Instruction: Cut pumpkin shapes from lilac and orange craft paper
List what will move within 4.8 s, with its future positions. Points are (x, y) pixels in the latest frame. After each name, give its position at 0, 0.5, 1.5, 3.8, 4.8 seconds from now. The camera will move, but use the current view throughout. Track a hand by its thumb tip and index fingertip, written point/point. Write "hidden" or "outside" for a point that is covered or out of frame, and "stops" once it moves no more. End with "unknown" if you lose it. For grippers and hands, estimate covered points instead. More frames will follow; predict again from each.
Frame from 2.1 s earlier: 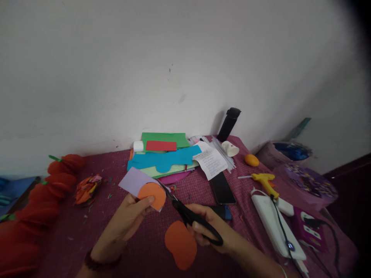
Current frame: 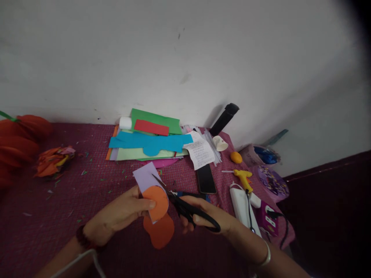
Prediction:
black-handled scissors: (183, 205) (183, 206) (188, 207) (189, 207) (169, 244)
folded orange paper template: (156, 202) (156, 203) (154, 210) (152, 229) (115, 198)
lilac paper sheet: (147, 178) (147, 179) (153, 184) (167, 195) (160, 189)
left hand: (158, 205)/(160, 200) (159, 205)/(160, 200) (154, 214)/(162, 205) (151, 233)/(155, 227) (127, 203)/(117, 201)
right hand: (195, 225)/(179, 216) (194, 223)/(179, 215) (195, 226)/(181, 208) (199, 217)/(185, 201) outside/(154, 235)

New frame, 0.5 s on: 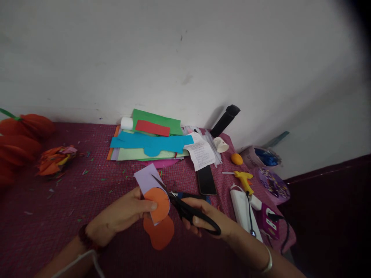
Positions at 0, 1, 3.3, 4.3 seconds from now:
black-handled scissors: (183, 207) (188, 208) (190, 208) (170, 245)
folded orange paper template: (157, 204) (155, 211) (153, 229) (117, 198)
lilac paper sheet: (148, 179) (154, 185) (167, 196) (160, 190)
left hand: (160, 206)/(160, 200) (154, 215)/(163, 205) (152, 234)/(156, 227) (129, 203)/(118, 201)
right hand: (194, 225)/(179, 216) (196, 227)/(181, 209) (200, 218)/(186, 202) outside/(155, 236)

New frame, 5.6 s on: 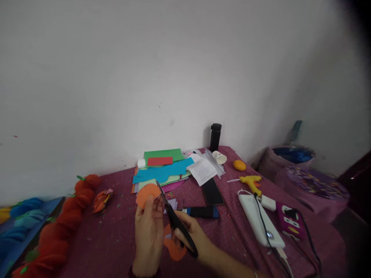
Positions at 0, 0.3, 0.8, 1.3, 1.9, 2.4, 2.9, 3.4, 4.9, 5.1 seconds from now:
black-handled scissors: (173, 217) (173, 217) (193, 211) (206, 233) (212, 236) stops
folded orange paper template: (148, 195) (149, 194) (151, 216) (154, 238) (160, 245) (160, 247) (167, 248) (169, 240) (169, 241) (168, 233)
lilac paper pumpkin cutout: hidden hidden (143, 233) (154, 232) (159, 233) (164, 240) (161, 241) (161, 249) (156, 246) (158, 239)
left hand: (154, 196)/(150, 196) (155, 195)/(151, 195) (141, 239)/(146, 234) (153, 241)/(156, 236) (162, 248)/(164, 255) (163, 249)/(166, 257) (161, 249)/(165, 243) (158, 253)/(166, 248) (160, 250)/(163, 252) (159, 246)/(159, 252)
right hand: (174, 233)/(165, 218) (173, 233)/(165, 219) (204, 226)/(194, 212) (215, 246)/(205, 234) (166, 238)/(163, 240) (167, 236)/(164, 242) (166, 237)/(168, 239) (166, 236)/(166, 233) (166, 240)/(165, 237) (167, 233)/(170, 234)

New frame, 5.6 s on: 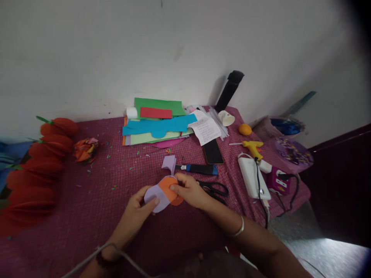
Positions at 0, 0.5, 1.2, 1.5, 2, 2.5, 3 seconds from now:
folded orange paper template: (169, 188) (160, 188) (164, 192) (170, 187) (168, 190) (169, 191) (193, 159)
lilac paper pumpkin cutout: (157, 198) (153, 202) (154, 199) (143, 191) (153, 211) stops
left hand: (160, 197)/(159, 190) (158, 193)/(155, 187) (156, 194)/(150, 205) (146, 189)/(145, 191) (152, 192)/(152, 185) (157, 198)/(159, 198) (167, 160)/(170, 159)
right hand: (169, 188)/(172, 188) (164, 190)/(167, 184) (163, 194)/(163, 188) (168, 186)/(171, 185) (169, 190)/(171, 192) (169, 194)/(167, 199) (190, 161)/(189, 163)

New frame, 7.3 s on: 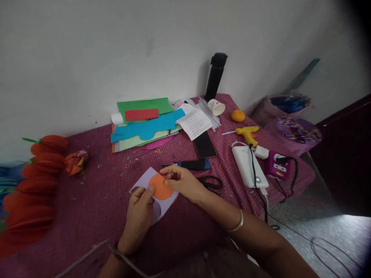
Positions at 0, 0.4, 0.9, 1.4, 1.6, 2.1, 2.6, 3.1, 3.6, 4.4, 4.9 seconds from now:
lilac paper sheet: (154, 192) (159, 179) (159, 175) (150, 185) (150, 187) (151, 183) (152, 183) stops
left hand: (155, 186)/(150, 199) (127, 183)/(132, 181) (160, 185)/(160, 185) (154, 186)/(154, 184) (155, 186)/(155, 185) (157, 186)/(157, 186) (158, 185)/(158, 190) (160, 187)/(162, 197) (162, 187)/(163, 200) (162, 188)/(162, 196) (156, 186)/(157, 186)
right hand: (163, 184)/(162, 177) (163, 182)/(162, 178) (162, 180)/(165, 178) (163, 177)/(167, 176) (160, 181)/(167, 181) (161, 180)/(170, 183) (164, 180)/(171, 185) (164, 180)/(169, 183) (164, 179)/(169, 182) (164, 181)/(168, 183) (170, 166)/(168, 172)

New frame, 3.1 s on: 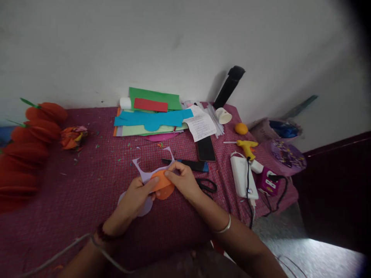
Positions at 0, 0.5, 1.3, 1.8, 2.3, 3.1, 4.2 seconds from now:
black-handled scissors: (203, 185) (203, 185) (203, 185) (203, 185) (203, 185) (203, 185) (191, 183)
folded orange paper template: (161, 181) (160, 180) (161, 181) (156, 178) (153, 179) (154, 174) (112, 129)
lilac paper sheet: (155, 175) (155, 175) (155, 175) (155, 172) (151, 172) (155, 167) (112, 121)
left hand: (161, 178)/(159, 188) (161, 179)/(160, 192) (162, 180)/(159, 188) (156, 177)/(156, 177) (155, 176)/(152, 178) (159, 178)/(155, 179) (123, 136)/(121, 136)
right hand: (166, 172)/(169, 176) (166, 172)/(170, 176) (165, 173)/(168, 176) (175, 160)/(170, 166) (164, 171)/(171, 180) (162, 174)/(162, 178) (207, 197)/(193, 181)

